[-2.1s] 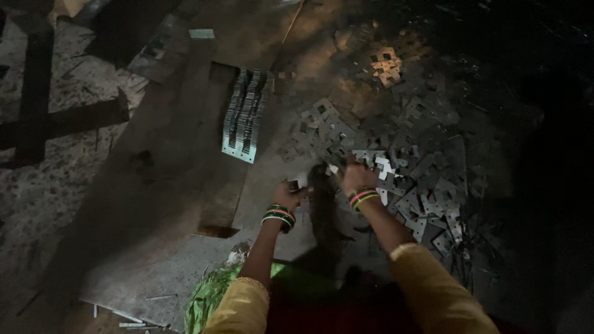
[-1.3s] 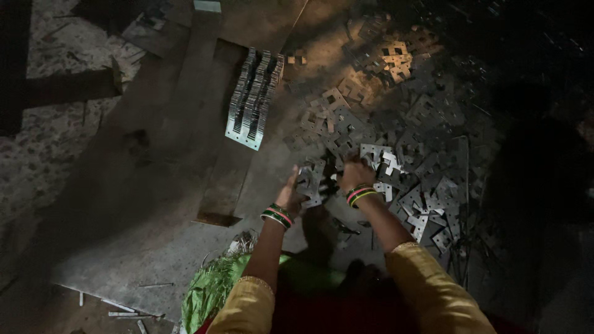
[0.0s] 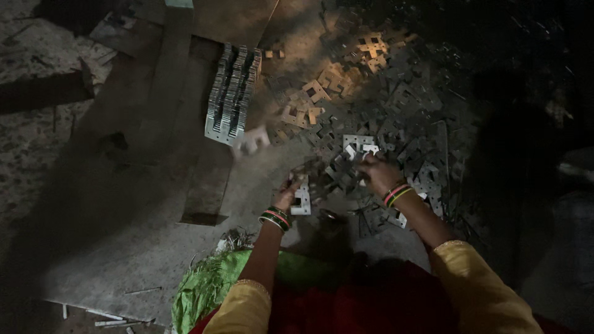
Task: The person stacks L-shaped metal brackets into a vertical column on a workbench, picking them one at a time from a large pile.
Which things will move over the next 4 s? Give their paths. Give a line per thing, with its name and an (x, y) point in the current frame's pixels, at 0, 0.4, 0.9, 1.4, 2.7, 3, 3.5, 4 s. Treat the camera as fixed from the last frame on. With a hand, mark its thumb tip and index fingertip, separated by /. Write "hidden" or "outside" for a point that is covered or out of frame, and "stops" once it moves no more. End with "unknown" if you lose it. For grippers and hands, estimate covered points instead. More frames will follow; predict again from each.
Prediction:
E-shaped metal plate: (368, 154) (344, 166) (327, 169) hidden hidden hidden hidden hidden
left hand: (300, 178)/(294, 179) (297, 171)/(301, 175) (293, 173)/(295, 176) (300, 177)/(301, 178) (283, 171)/(296, 176) (276, 171)/(304, 174) (283, 173)/(291, 178) (293, 177)/(301, 180)
right hand: (368, 181)/(357, 168) (356, 179)/(348, 161) (349, 182)/(341, 168) (372, 175)/(375, 166) (348, 181)/(365, 170) (346, 177)/(349, 165) (362, 174)/(343, 167) (341, 179)/(338, 163)

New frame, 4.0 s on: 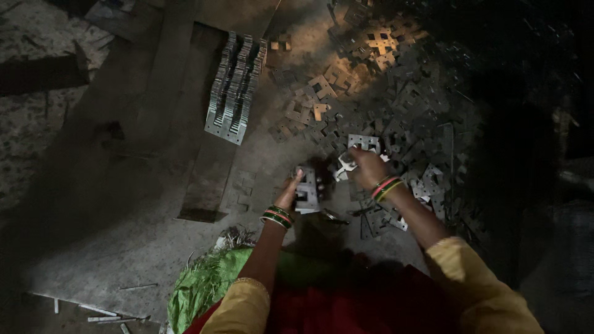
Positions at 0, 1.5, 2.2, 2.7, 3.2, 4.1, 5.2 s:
bunch of E-shaped metal plates: (307, 190) (307, 189) (288, 188) (284, 184) (288, 183) (280, 180) (274, 177)
left hand: (300, 172)/(307, 175) (288, 164)/(313, 174) (254, 162)/(280, 162) (264, 162)/(267, 158) (272, 164)/(281, 167) (267, 165)/(277, 162) (275, 175)/(282, 173)
right hand: (350, 176)/(347, 160) (340, 173)/(339, 154) (326, 163)/(319, 149) (332, 172)/(326, 161) (315, 154)/(312, 145) (318, 159)/(301, 147) (324, 162)/(319, 149)

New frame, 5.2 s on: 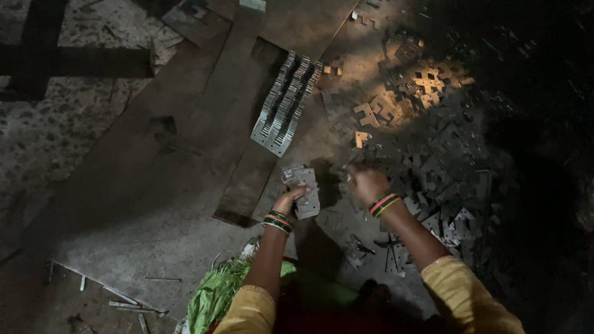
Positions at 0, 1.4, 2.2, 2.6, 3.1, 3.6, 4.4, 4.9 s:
bunch of E-shaped metal plates: (303, 190) (306, 193) (315, 199) (318, 198) (322, 210) (320, 199) stops
left hand: (305, 189)/(310, 188) (298, 176)/(311, 176) (309, 190)/(318, 189) (315, 187)/(323, 187) (309, 192)/(326, 187) (314, 186)/(326, 186) stops
right hand: (354, 183)/(351, 169) (352, 175)/(351, 165) (382, 172)/(386, 160) (380, 176)/(381, 163) (385, 172)/(384, 156) (381, 172)/(376, 160) (374, 202)/(381, 194) (364, 200)/(375, 198)

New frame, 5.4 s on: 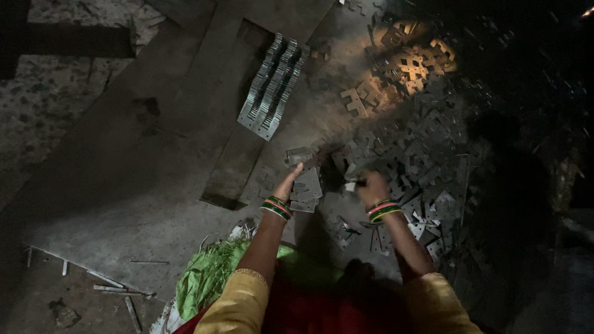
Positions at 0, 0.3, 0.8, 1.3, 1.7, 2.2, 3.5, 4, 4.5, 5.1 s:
bunch of E-shaped metal plates: (304, 182) (307, 184) (301, 183) (301, 187) (302, 189) (303, 189) (299, 190) (295, 187) (288, 184) (279, 183)
left hand: (298, 165)/(307, 170) (301, 168)/(311, 172) (296, 166)/(301, 165) (292, 169)/(299, 173) (296, 173)/(305, 175) (297, 173)/(295, 176) (294, 180)/(302, 180) (281, 170)/(292, 175) (276, 168)/(287, 171) (266, 166)/(278, 165)
right hand: (354, 186)/(352, 174) (369, 175)/(372, 168) (348, 197)/(349, 183) (359, 188)/(371, 188) (366, 184)/(371, 180) (358, 195)/(359, 178) (354, 161)/(342, 144) (329, 158)/(333, 136) (320, 156)/(318, 143) (307, 164)/(308, 153)

